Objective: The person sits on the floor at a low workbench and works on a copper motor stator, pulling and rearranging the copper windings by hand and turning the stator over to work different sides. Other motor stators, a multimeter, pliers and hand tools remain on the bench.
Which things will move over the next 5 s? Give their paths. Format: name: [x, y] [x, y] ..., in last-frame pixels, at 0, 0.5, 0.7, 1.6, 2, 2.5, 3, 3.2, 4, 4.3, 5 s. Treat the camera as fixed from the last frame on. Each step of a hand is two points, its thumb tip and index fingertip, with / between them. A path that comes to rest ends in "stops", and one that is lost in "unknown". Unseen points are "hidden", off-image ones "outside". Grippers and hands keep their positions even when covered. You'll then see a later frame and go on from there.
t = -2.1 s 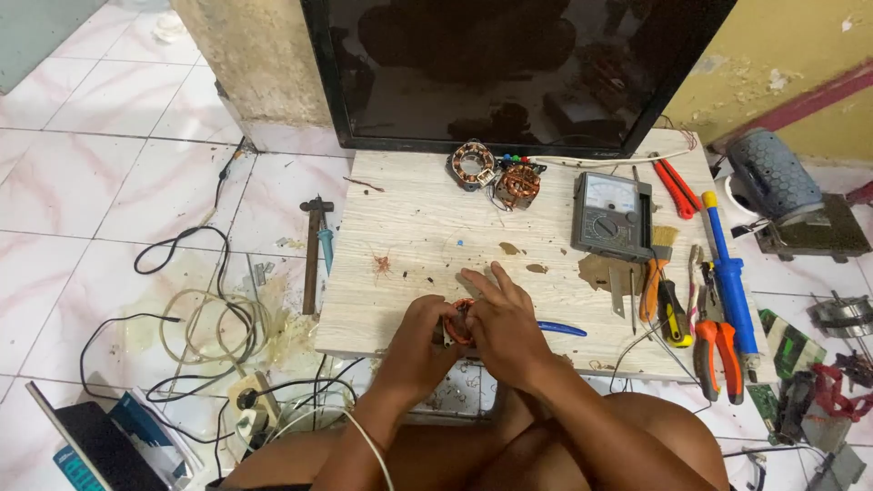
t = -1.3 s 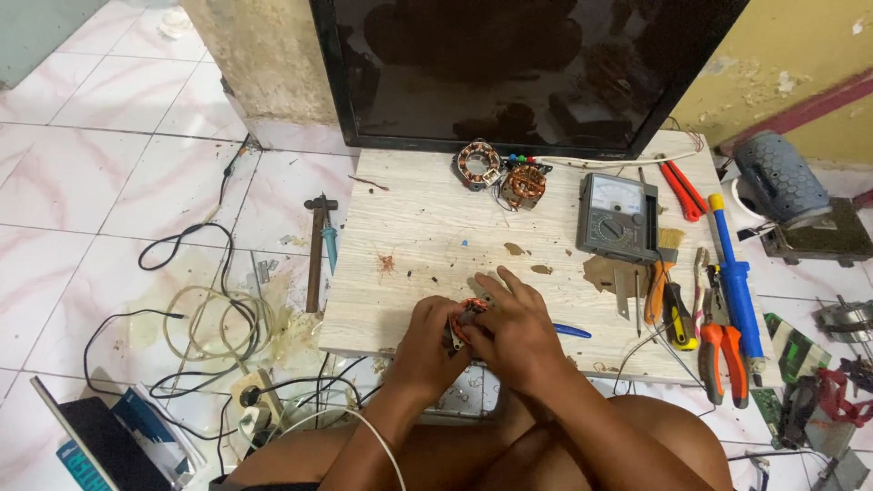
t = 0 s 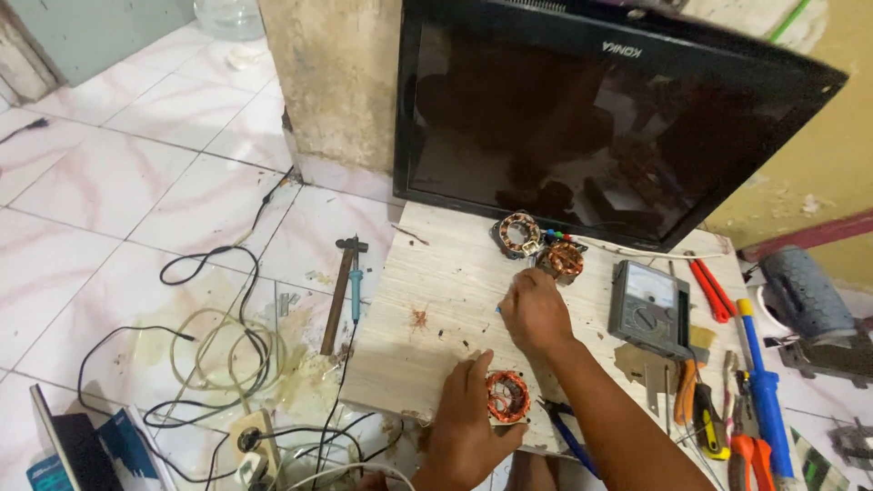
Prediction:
motor stator with reddish-orange copper windings: [505, 398] [506, 404] [506, 404] [506, 404] [506, 404] [506, 404] [506, 404] [506, 404] [509, 405] [504, 405] [516, 416]
left hand: [524, 428]/[491, 354] [514, 433]/[511, 397] [501, 420]/[501, 412] [507, 411]/[488, 406] [500, 422]/[501, 425] [487, 414]/[479, 431] [506, 419]/[502, 393] [505, 404]/[507, 395] [503, 445]/[513, 360] [510, 444]/[509, 367] [523, 445]/[524, 390]
right hand: [512, 295]/[516, 288] [541, 406]/[549, 394] [535, 408]/[539, 410] [524, 418]/[523, 416] [527, 429]/[531, 423] [537, 420]/[541, 413] [550, 390]/[548, 395] [539, 394]/[537, 402] [553, 401]/[548, 406] [558, 407]/[551, 411] [555, 419]/[563, 440]

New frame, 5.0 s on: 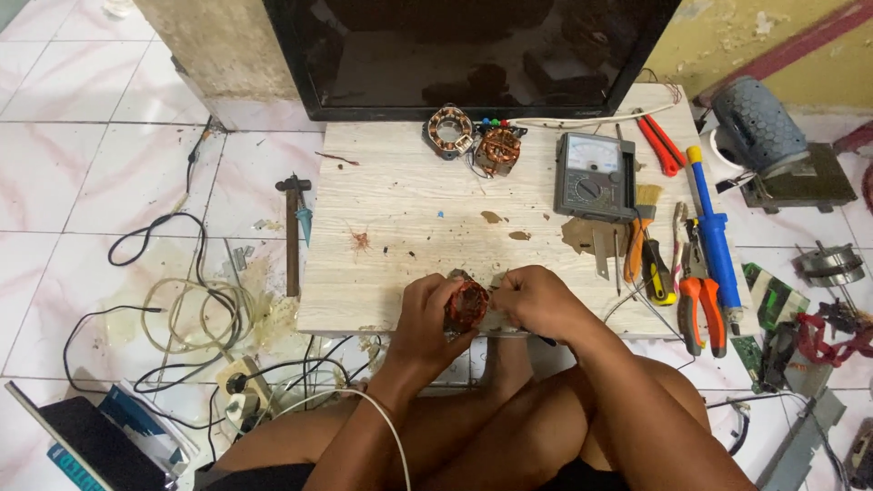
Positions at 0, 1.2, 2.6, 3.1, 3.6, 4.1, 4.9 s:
motor stator with reddish-orange copper windings: [465, 304] [441, 299] stops
left hand: [473, 328]/[460, 278] [466, 317]/[419, 264] [432, 290]/[437, 291] [425, 291]/[435, 294] [424, 287]/[434, 293] [424, 282]/[434, 293] [431, 281]/[437, 283]
right hand: [494, 298]/[505, 314] [466, 304]/[469, 301] [465, 305]/[472, 305] [461, 308]/[459, 303] [450, 294]/[447, 287] [450, 292]/[450, 283] [440, 296]/[438, 290]

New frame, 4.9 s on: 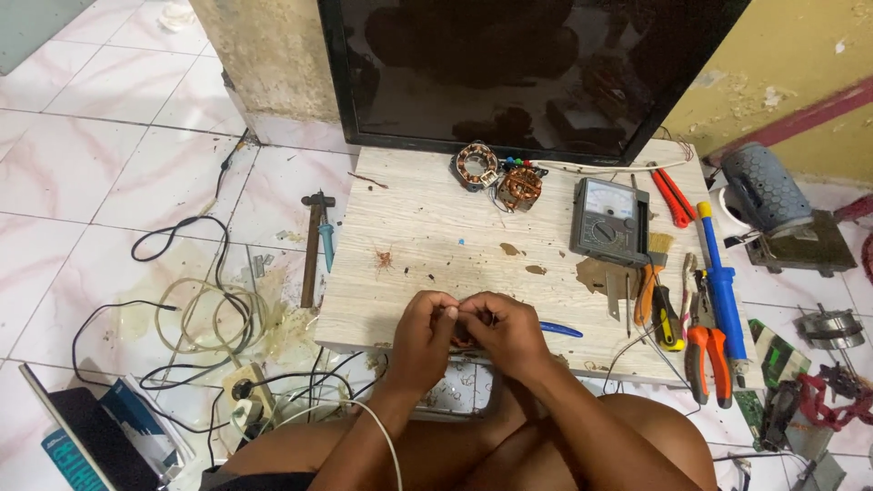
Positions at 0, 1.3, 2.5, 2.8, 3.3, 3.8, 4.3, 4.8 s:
left hand: [453, 306]/[457, 309] [438, 314]/[447, 323] [436, 316]/[444, 295] [456, 316]/[460, 308] [455, 321]/[461, 327] [465, 323]/[469, 321] [456, 315]/[461, 310] [471, 328]/[477, 330]
right hand: [459, 322]/[458, 316] [478, 313]/[483, 314] [469, 336]/[470, 318] [467, 334]/[465, 325] [469, 333]/[470, 324] [466, 323]/[464, 316] [461, 328]/[462, 318] [462, 321]/[462, 321]

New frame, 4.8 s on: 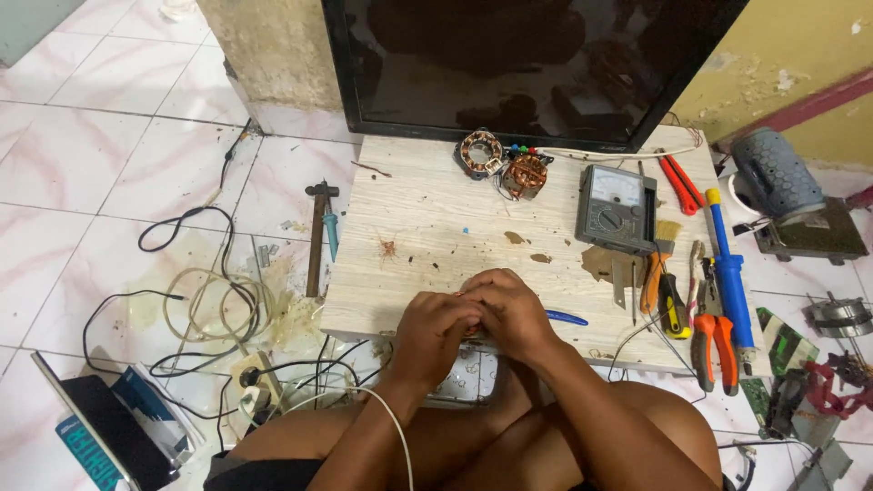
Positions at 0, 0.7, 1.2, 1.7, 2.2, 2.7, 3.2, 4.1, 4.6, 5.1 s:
left hand: [475, 314]/[481, 315] [432, 324]/[437, 271] [489, 352]/[445, 263] [474, 332]/[449, 256] [500, 351]/[453, 269] [496, 344]/[454, 266] [462, 325]/[448, 266] [493, 340]/[459, 277] [491, 330]/[456, 262] [496, 345]/[453, 260]
right hand: [466, 307]/[466, 306] [461, 319]/[471, 308] [466, 312]/[466, 308] [469, 307]/[472, 311] [477, 302]/[477, 303] [481, 297]/[484, 301] [498, 279]/[501, 278] [484, 312]/[482, 305] [480, 307]/[480, 305] [487, 299]/[488, 299]

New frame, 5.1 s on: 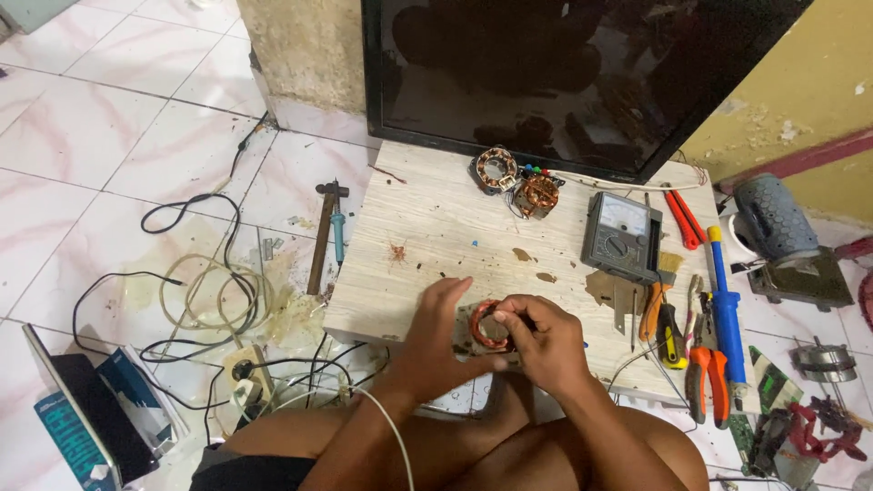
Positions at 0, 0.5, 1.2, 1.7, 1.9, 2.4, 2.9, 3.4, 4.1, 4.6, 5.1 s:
motor stator with reddish-orange copper windings: [491, 326] [490, 327] [487, 331] [480, 332] [485, 329] [473, 330] stops
left hand: [507, 362]/[471, 275] [510, 363]/[467, 275] [512, 369]/[478, 285] [474, 349]/[457, 281] [497, 368]/[472, 287] [463, 346]/[458, 279] [477, 363]/[469, 319] [486, 363]/[476, 337] [482, 363]/[468, 305] [483, 362]/[471, 301] [485, 361]/[475, 302]
right hand: [500, 316]/[501, 316] [502, 314]/[503, 315] [496, 318]/[497, 320] [491, 321]/[493, 323] [494, 322]/[495, 309] [509, 308]/[510, 307] [530, 298]/[521, 289] [510, 328]/[502, 319] [489, 335]/[487, 312] [476, 341]/[475, 333] [470, 346]/[467, 342]

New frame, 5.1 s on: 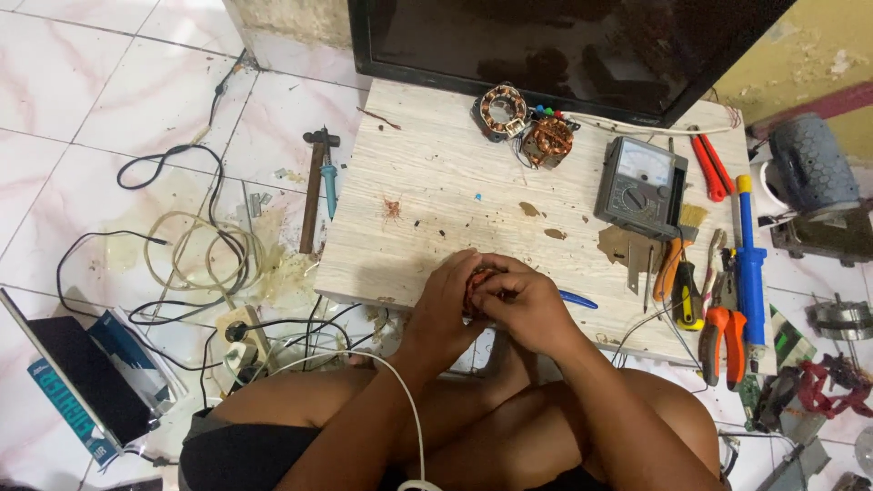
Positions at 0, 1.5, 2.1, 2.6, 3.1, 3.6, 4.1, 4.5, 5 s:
left hand: [488, 318]/[478, 256] [488, 325]/[475, 255] [491, 325]/[481, 255] [504, 324]/[481, 254] [495, 326]/[485, 259] [502, 324]/[481, 259] stops

